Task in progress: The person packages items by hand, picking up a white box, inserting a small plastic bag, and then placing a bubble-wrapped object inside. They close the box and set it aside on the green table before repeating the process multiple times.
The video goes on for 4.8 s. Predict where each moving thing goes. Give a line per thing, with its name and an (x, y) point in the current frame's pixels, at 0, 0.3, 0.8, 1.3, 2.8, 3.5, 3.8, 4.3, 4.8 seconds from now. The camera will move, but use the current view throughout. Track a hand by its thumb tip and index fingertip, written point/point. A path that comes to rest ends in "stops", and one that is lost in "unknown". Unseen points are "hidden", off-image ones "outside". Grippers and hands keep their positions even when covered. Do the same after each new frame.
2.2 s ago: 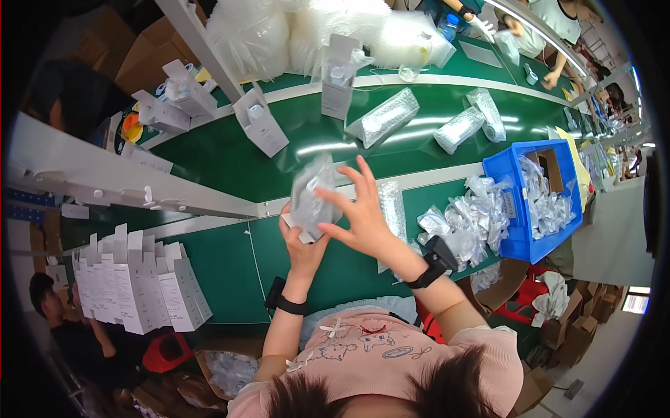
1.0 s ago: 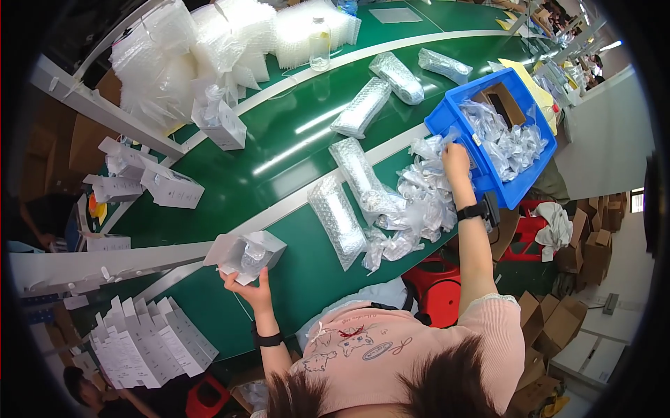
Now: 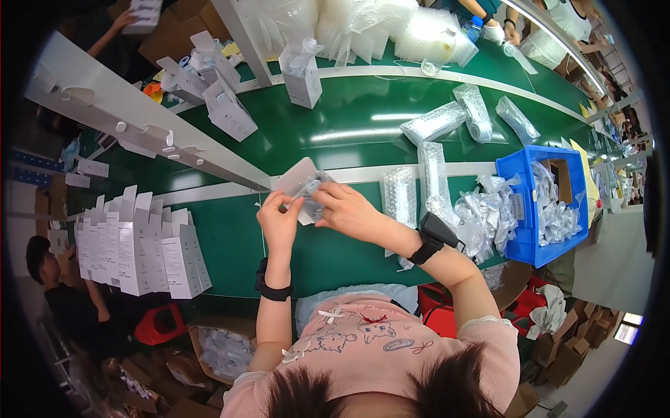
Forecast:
white box: (304, 193) (316, 204) (356, 73) (260, 87) stops
white box: (186, 259) (186, 259) (284, 259) (300, 242) (339, 198) (334, 193) (342, 202) (331, 66) (319, 69)
white box: hidden hidden (192, 254) (192, 254) (192, 254) (192, 254) (192, 254) (247, 264) (274, 268)
bubble-wrapped item: (433, 123) (433, 123) (433, 123) (402, 135) (334, 208) hidden hidden hidden hidden
bubble-wrapped item: (473, 112) (473, 112) (473, 112) (473, 112) (473, 112) (473, 112) (473, 112) (473, 112) (378, 117)
small plastic bag: (311, 190) (322, 200) (360, 75) (346, 86) hidden hidden hidden hidden hidden
small plastic bag: hidden hidden hidden hidden (486, 187) (337, 196) (342, 203) (335, 67) (325, 75)
left hand: (301, 202)/(293, 201) (197, 251)/(169, 240) (300, 282)/(274, 256) (311, 248)/(285, 215) (346, 213)/(324, 190) (326, 196)/(320, 195) (219, 235)/(196, 225) (267, 290)/(236, 270) (276, 264)/(256, 243)
right hand: (325, 224)/(314, 213) (333, 216)/(335, 172) (351, 93)/(367, 65) (400, 123)/(419, 115) (473, 200)/(476, 195) (346, 233)/(341, 214) (354, 228)/(356, 181) (332, 92)/(349, 57) (370, 117)/(379, 91)

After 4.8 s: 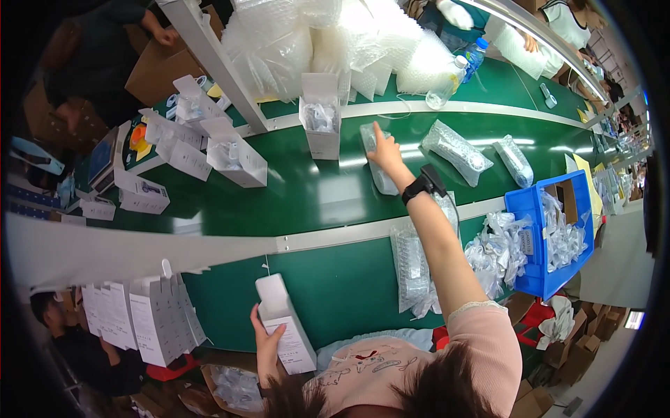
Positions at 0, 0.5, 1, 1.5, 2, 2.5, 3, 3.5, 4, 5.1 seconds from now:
white box: (285, 329) (355, 260) (355, 250) (350, 263) (349, 258) (355, 264) (350, 262) (343, 271) (407, 104) (429, 155)
white box: hidden hidden hidden hidden (152, 325) (152, 325) (152, 325) (143, 316) (333, 302) (373, 267)
bubble-wrapped item: (379, 159) (410, 227) (386, 270) (375, 277) hidden hidden hidden hidden hidden hidden
bubble-wrapped item: (513, 160) (513, 160) (513, 160) (513, 160) (513, 160) (513, 160) (513, 160) (513, 160) (513, 160) (384, 212)
small plastic bag: hidden hidden hidden (493, 211) (387, 257) (350, 257) (347, 250) (349, 260) (409, 100) hidden
left hand: (287, 327)/(264, 304) (371, 273)/(337, 248) (364, 268)/(333, 259) (348, 278)/(328, 261) (336, 257)/(324, 254) (337, 254)/(326, 252) (338, 260)/(327, 256) (153, 333)/(124, 320) (330, 337)/(309, 305) (378, 269)/(349, 255)
right hand: (371, 159)/(378, 129) (401, 208)/(432, 185) (460, 223)/(466, 205) (501, 205)/(501, 199) (392, 260)/(400, 242) (377, 284)/(384, 261) (359, 284)/(360, 272) (359, 282)/(353, 236) (403, 117)/(421, 97) (409, 214)/(438, 197)

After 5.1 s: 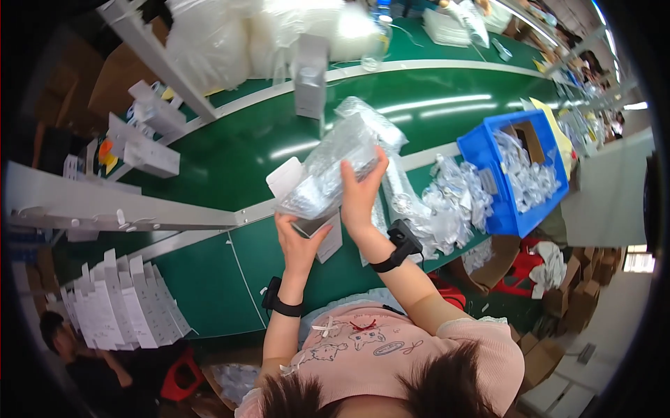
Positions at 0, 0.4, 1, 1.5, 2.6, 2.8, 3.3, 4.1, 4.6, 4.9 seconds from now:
white box: (312, 217) (312, 214) (300, 226) (283, 233) (348, 78) (310, 94) stops
white box: hidden hidden (144, 313) (144, 313) (143, 299) (226, 297) (272, 276) (302, 269) (299, 231) (299, 235)
white box: hidden hidden hidden (115, 308) (115, 308) (145, 298) (210, 255) stops
bubble-wrapped item: (330, 172) (307, 217) (293, 227) hidden hidden hidden hidden hidden hidden hidden
bubble-wrapped item: (377, 120) (377, 120) (377, 120) (377, 120) (377, 120) (270, 140) (276, 161) (331, 249) (319, 257) (321, 251)
small plastic bag: hidden hidden (436, 156) (296, 222) hidden hidden hidden hidden hidden hidden
left hand: (330, 226)/(298, 215) (323, 232)/(290, 227) (293, 233)/(285, 231) (288, 224)/(279, 220) (166, 324)/(139, 310) (242, 323)/(207, 307) (282, 267)/(251, 244) (315, 268)/(283, 241) (315, 247)/(278, 244) (307, 252)/(277, 239)
right hand: (343, 164)/(372, 144) (399, 172)/(401, 156) (431, 158)/(434, 150) (324, 243)/(305, 231) (364, 113)/(376, 90) (307, 153)/(317, 127) (314, 160)/(315, 121) (332, 196)/(352, 177) (389, 189)/(391, 171) (431, 193)/(426, 186)

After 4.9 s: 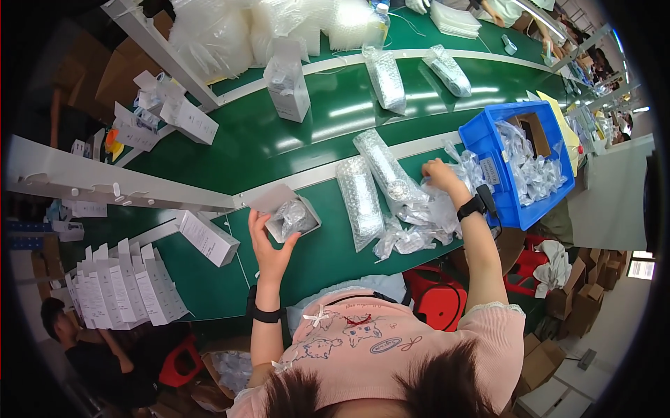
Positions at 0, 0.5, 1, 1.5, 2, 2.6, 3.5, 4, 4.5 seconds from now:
white box: (288, 214) (289, 212) (274, 207) (265, 206) (257, 66) (240, 91) stops
white box: (208, 238) (208, 238) (208, 238) (205, 236) (240, 268) (268, 217) (303, 206) (304, 225) (303, 224)
bubble-wrapped item: (384, 78) (384, 78) (384, 78) (384, 78) (384, 78) (278, 97) (311, 211) (308, 226) hidden
small plastic bag: (429, 180) (406, 167) (285, 208) (283, 207) (286, 68) hidden hidden hidden hidden
small plastic bag: hidden hidden hidden hidden hidden hidden hidden (446, 166) (315, 226)
left hand: (299, 233)/(269, 218) (281, 215)/(273, 215) (279, 209)/(273, 211) (232, 248)/(198, 242) (244, 271)/(219, 259) (285, 248)/(254, 210) (319, 230)/(281, 216) (315, 244)/(286, 225) (296, 220)/(288, 223)
right hand: (431, 181)/(425, 173) (421, 163)/(416, 153) (304, 236)/(295, 228) (299, 227)/(289, 177) (282, 89)/(294, 48) (332, 89)/(335, 74) (414, 154)/(414, 136) (442, 166)/(447, 159) (327, 231)/(326, 222)

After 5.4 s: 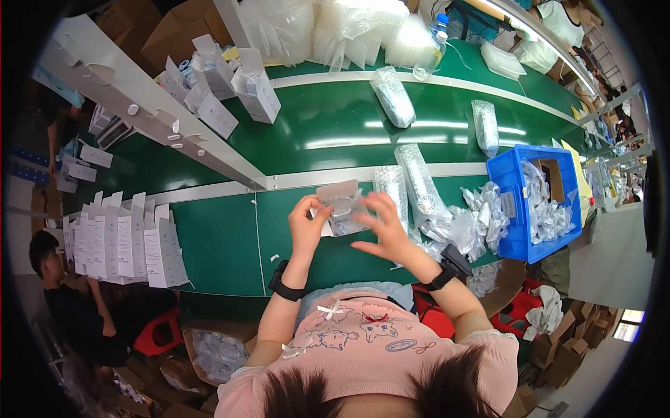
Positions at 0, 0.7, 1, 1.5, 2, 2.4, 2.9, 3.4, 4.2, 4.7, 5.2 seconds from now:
white box: (340, 209) (325, 66) (265, 102) stops
white box: (131, 242) (131, 242) (131, 242) (131, 242) (135, 243) (293, 225) (337, 221) (336, 212) (320, 205) (313, 206) (295, 207)
bubble-wrapped item: (393, 96) (393, 96) (370, 106) (371, 130) (389, 189) (338, 235) (380, 217) (353, 185) (320, 208) hidden hidden
small plastic bag: (343, 209) (333, 88) hidden hidden hidden hidden hidden hidden hidden hidden hidden
small plastic bag: hidden hidden hidden hidden hidden hidden hidden hidden (453, 177) (317, 211) (300, 211)
left hand: (329, 208)/(321, 213) (296, 217)/(294, 210) (297, 225)/(294, 217) (199, 263)/(183, 258) (135, 255)/(123, 237) (294, 254)/(279, 231) (335, 246)/(321, 191) (349, 229)/(321, 208) (312, 218)/(302, 212) (307, 210)/(300, 209) (288, 212)/(279, 204)
right hand: (356, 241)/(358, 205) (333, 111)/(343, 75) (357, 100)/(369, 78) (364, 115)/(367, 94) (385, 179)/(383, 142) (340, 230)/(329, 197) (381, 215)/(388, 176) (358, 195)/(389, 165) (453, 180)/(454, 175) (332, 223)/(319, 214) (342, 237)/(323, 219)

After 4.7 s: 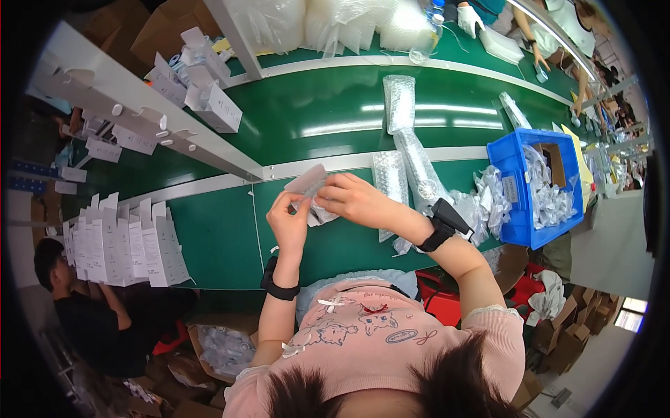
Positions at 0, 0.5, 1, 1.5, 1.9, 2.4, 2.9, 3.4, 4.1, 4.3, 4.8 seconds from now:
white box: (314, 195) (296, 197) (315, 139) (297, 74) stops
white box: (164, 251) (164, 251) (186, 253) (282, 254) (284, 250) (330, 197) (329, 187) (319, 210) (319, 202) stops
bubble-wrapped item: (399, 102) (399, 102) (399, 102) (399, 102) (355, 115) (362, 154) (339, 196) (330, 216) hidden hidden hidden
small plastic bag: (319, 201) (302, 201) (328, 145) (307, 68) (307, 68) hidden hidden hidden hidden hidden hidden
small plastic bag: hidden hidden hidden hidden hidden hidden hidden (442, 193) (324, 209) (323, 207) (327, 211)
left hand: (307, 199)/(300, 199) (288, 202)/(279, 195) (192, 269)/(164, 250) (288, 254)/(264, 228) (292, 249)/(268, 224) (344, 210)/(318, 188) (345, 208)/(309, 196) (328, 232)/(302, 205) (306, 199)/(299, 199) (310, 199)/(302, 201) (313, 200)/(305, 204)
right hand: (334, 212)/(321, 203) (344, 226)/(324, 208) (340, 178)/(345, 134) (339, 105)/(348, 70) (351, 108)/(369, 85) (386, 133)/(384, 125) (412, 180)/(416, 162) (438, 186)/(436, 179) (345, 214)/(335, 204) (335, 231)/(317, 221) (331, 235)/(331, 216)

